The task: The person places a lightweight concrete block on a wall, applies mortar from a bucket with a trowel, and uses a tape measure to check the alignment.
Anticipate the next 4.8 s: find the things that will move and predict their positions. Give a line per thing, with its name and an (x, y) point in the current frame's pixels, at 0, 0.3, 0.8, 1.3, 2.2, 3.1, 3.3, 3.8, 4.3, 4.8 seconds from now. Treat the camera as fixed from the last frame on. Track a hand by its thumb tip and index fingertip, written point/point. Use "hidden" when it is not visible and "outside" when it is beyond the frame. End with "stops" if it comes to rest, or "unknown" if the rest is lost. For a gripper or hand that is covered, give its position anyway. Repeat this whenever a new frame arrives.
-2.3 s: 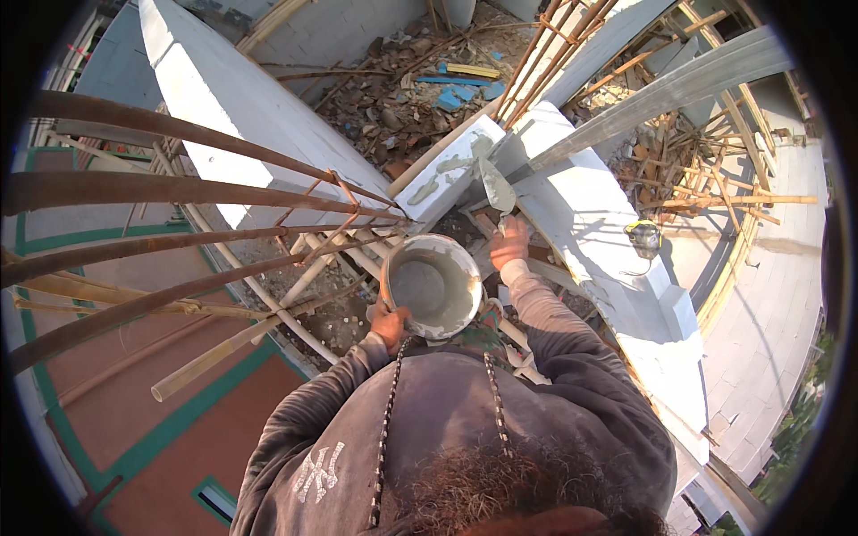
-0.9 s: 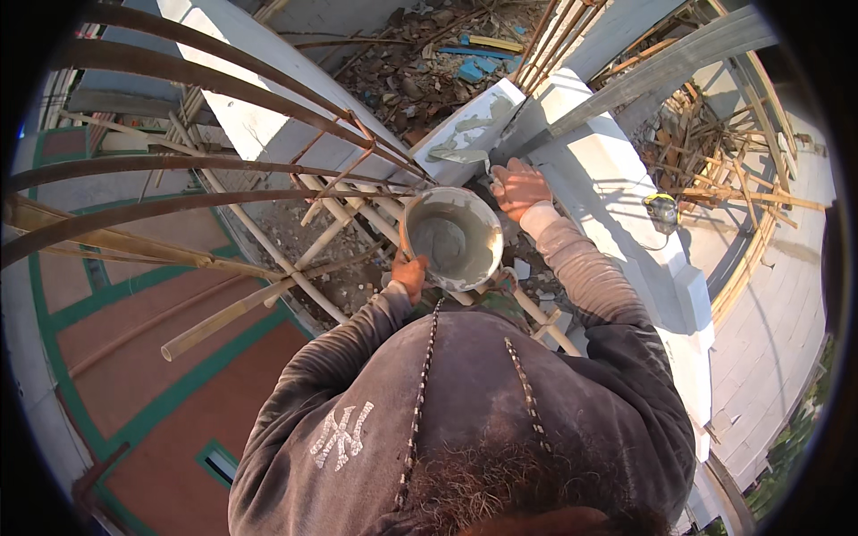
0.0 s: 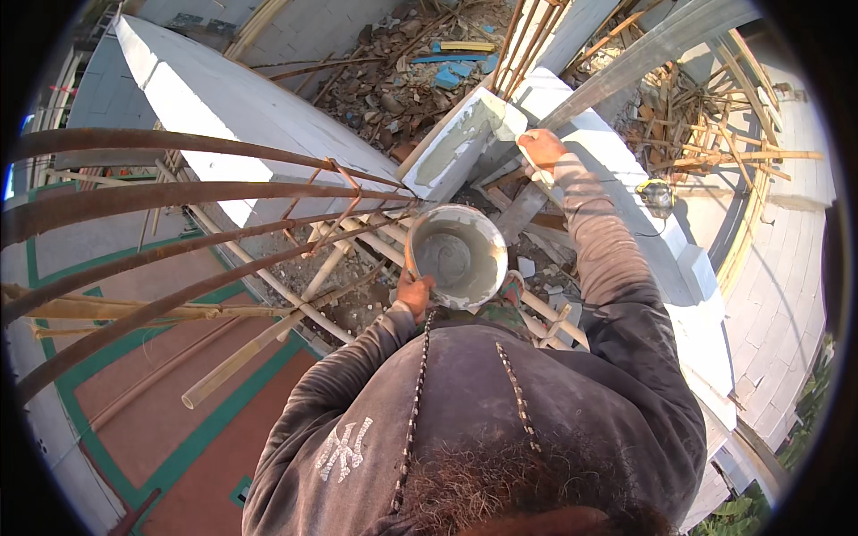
orange mortar bucket: (456, 256) (456, 255) (457, 260) (452, 262) (454, 270) (491, 242) (552, 258) (669, 342) (721, 375) (728, 338)
trowel with wooden handle: (515, 134) (507, 150) (483, 186) (496, 171) (494, 202) (529, 254) (563, 271) stops
small white concrete block: (697, 273) (697, 273) (697, 273) (697, 273) (697, 273) (697, 273) (697, 273) (697, 273) (699, 300) (681, 281)
left hand: (430, 280)/(426, 261) (430, 282)/(425, 263) (435, 284)/(429, 266) (430, 287)/(423, 269) (436, 292)/(428, 278) (460, 258)/(458, 239) (511, 259)/(513, 238) (678, 308)/(671, 295) (686, 289)/(712, 262) (658, 296)/(675, 258)
right hand: (521, 137)/(520, 148) (516, 146)/(507, 158) (487, 182)/(486, 192) (497, 185)/(493, 189) (506, 229)/(508, 212) (540, 287)/(540, 273) (590, 281)/(602, 266) (671, 389)/(676, 374) (708, 402)/(710, 397) (716, 365)/(716, 356)

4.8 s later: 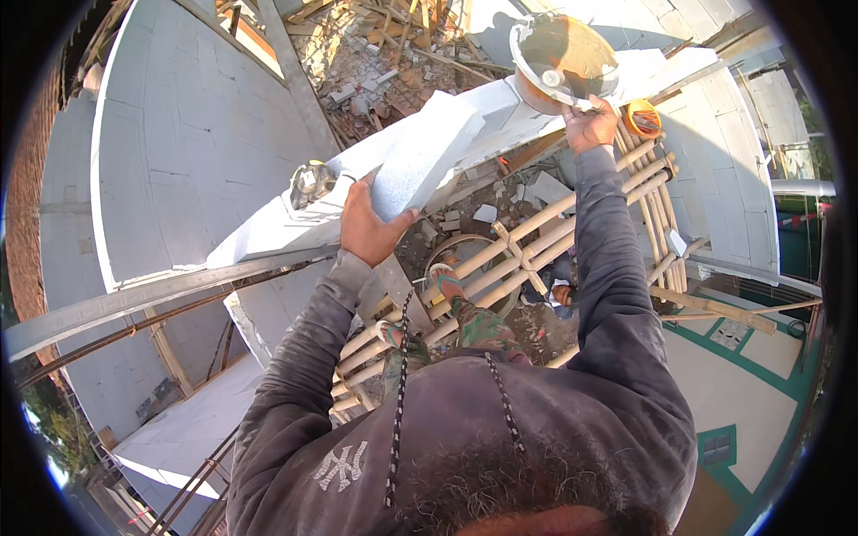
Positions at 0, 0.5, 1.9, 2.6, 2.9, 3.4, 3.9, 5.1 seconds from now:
small white concrete block: (424, 155) (265, 313) (231, 326) (240, 326) (243, 328) (246, 331) (245, 330) (236, 306)
left hand: (411, 214)/(373, 177) (291, 347)/(258, 352) (249, 350)/(229, 355) (260, 341)/(232, 346) (267, 348)/(237, 353) (268, 351)/(238, 354) (269, 351)/(238, 354) (242, 302)/(241, 313)
right hand: (594, 96)/(588, 87) (613, 88)/(600, 91) (549, 252)/(541, 258) (512, 305)/(512, 310) (501, 294)/(503, 297) (496, 295)/(499, 300) (492, 293)/(493, 297) (340, 314)/(342, 309)

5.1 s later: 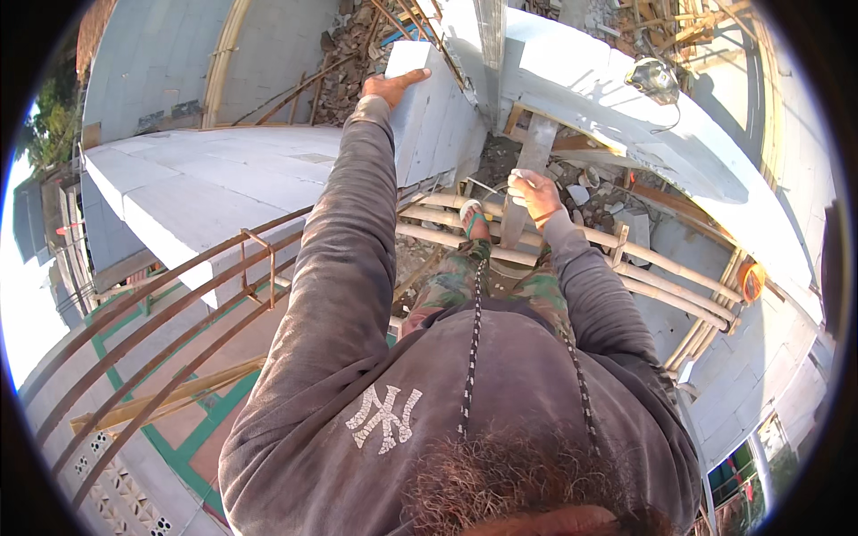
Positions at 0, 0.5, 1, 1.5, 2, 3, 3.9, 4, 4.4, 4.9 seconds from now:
small white concrete block: (409, 74) (407, 73) (409, 70) (410, 72) (415, 95) (422, 109) (508, 118) (508, 118) hidden hidden
yellow and black tape measure: (654, 79) (654, 79) (654, 79) (654, 79) (654, 79) (654, 79) (654, 79) (654, 79) (639, 64) (622, 58)
left hand: (425, 76)/(391, 85) (430, 76)/(391, 86) (428, 78)/(394, 87) (428, 77)/(392, 85) (421, 133)/(355, 111) (398, 180)/(350, 142) (541, 137)/(544, 68) (590, 121)/(611, 61) (615, 83)/(636, 42) (596, 69)/(617, 30)
right hand: (514, 180)/(512, 176) (413, 108)/(432, 99) (413, 107)/(433, 98) (420, 110)/(434, 98) (425, 186)/(424, 165) (583, 282)/(582, 282) (531, 349)/(529, 346) (536, 346)/(533, 345) (562, 344)/(562, 341) (554, 362)/(555, 359)

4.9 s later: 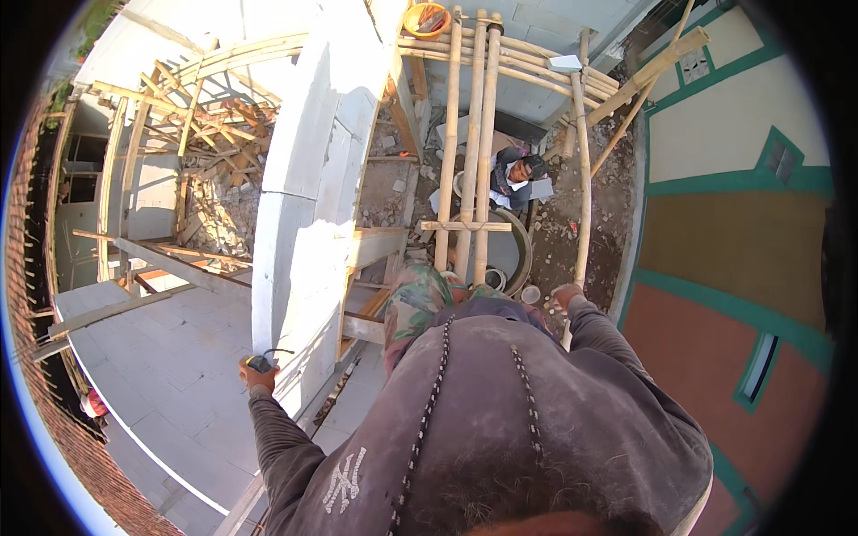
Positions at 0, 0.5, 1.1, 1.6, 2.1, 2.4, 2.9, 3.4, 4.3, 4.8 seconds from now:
yellow and black tape measure: (259, 363) (246, 348) (424, 99) (512, 55) (570, 74) (510, 20) outside outside outside outside
left hand: (277, 369)/(243, 357) (265, 348)/(238, 349) (431, 129)/(415, 79) (367, 52)/(331, 34) unknown
right hand: (558, 309)/(556, 306) (562, 271)/(560, 273) (439, 101)/(437, 112) (505, 57)/(509, 67) (565, 74)/(572, 82) (515, 29)/(516, 27) outside outside/(390, 5) outside outside

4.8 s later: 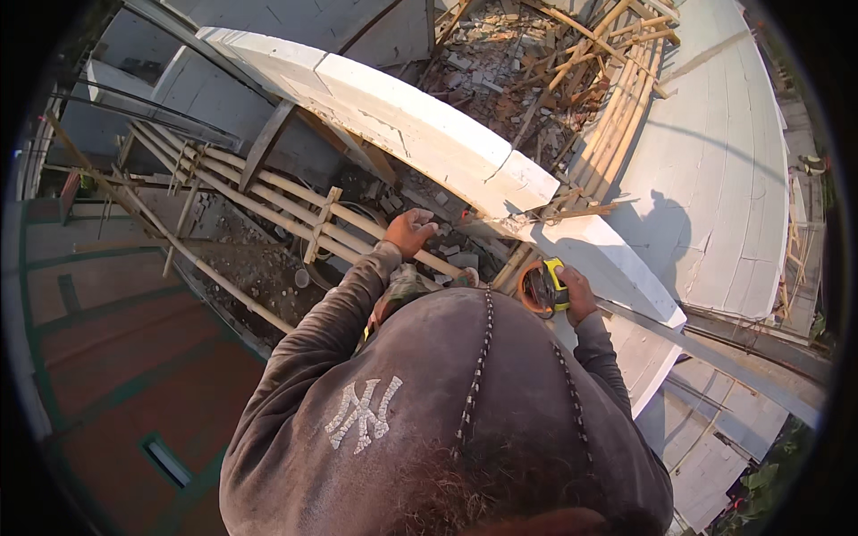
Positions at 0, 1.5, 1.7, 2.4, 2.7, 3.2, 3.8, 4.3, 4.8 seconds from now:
yellow and black tape measure: (547, 284) (625, 256) (626, 260) (626, 255) (628, 254) (625, 251) (625, 256) (642, 262) (646, 273)
left hand: (435, 228)/(430, 220) (373, 284)/(368, 289) (370, 287)/(367, 291) (361, 281)/(363, 284) (366, 284)/(369, 281) (367, 282)/(372, 273) (370, 286)/(372, 281) (358, 291)/(354, 284) (357, 272)/(355, 265)
right hand: (563, 271)/(554, 273) (619, 267)/(628, 239) (619, 271)/(627, 241) (617, 271)/(625, 243) (618, 269)/(628, 242) (613, 267)/(627, 239) (612, 266)/(636, 242) (627, 269)/(651, 259) (630, 275)/(652, 272)

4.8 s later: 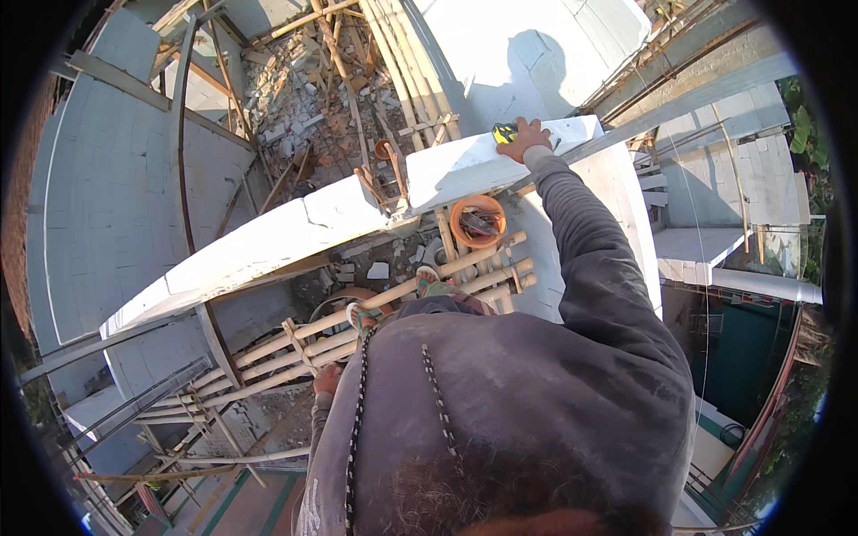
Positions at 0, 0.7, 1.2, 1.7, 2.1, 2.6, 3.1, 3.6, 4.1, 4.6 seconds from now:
left hand: (343, 369)/(338, 365) (340, 347)/(341, 346) (373, 375)/(371, 369) (369, 368)/(373, 371) (351, 382)/(355, 384) (304, 392)/(312, 395) (318, 394)/(325, 396) (315, 392)/(317, 389) (204, 340)/(194, 338) (207, 287)/(188, 269)
right hand: (501, 149)/(517, 122) (519, 242)/(532, 243) (474, 277)/(475, 276) (499, 282)/(498, 279) (447, 269)/(441, 263) (380, 278)/(373, 274) (282, 236)/(270, 223) (287, 243)/(278, 226) (279, 243)/(288, 225) (291, 246)/(297, 222)

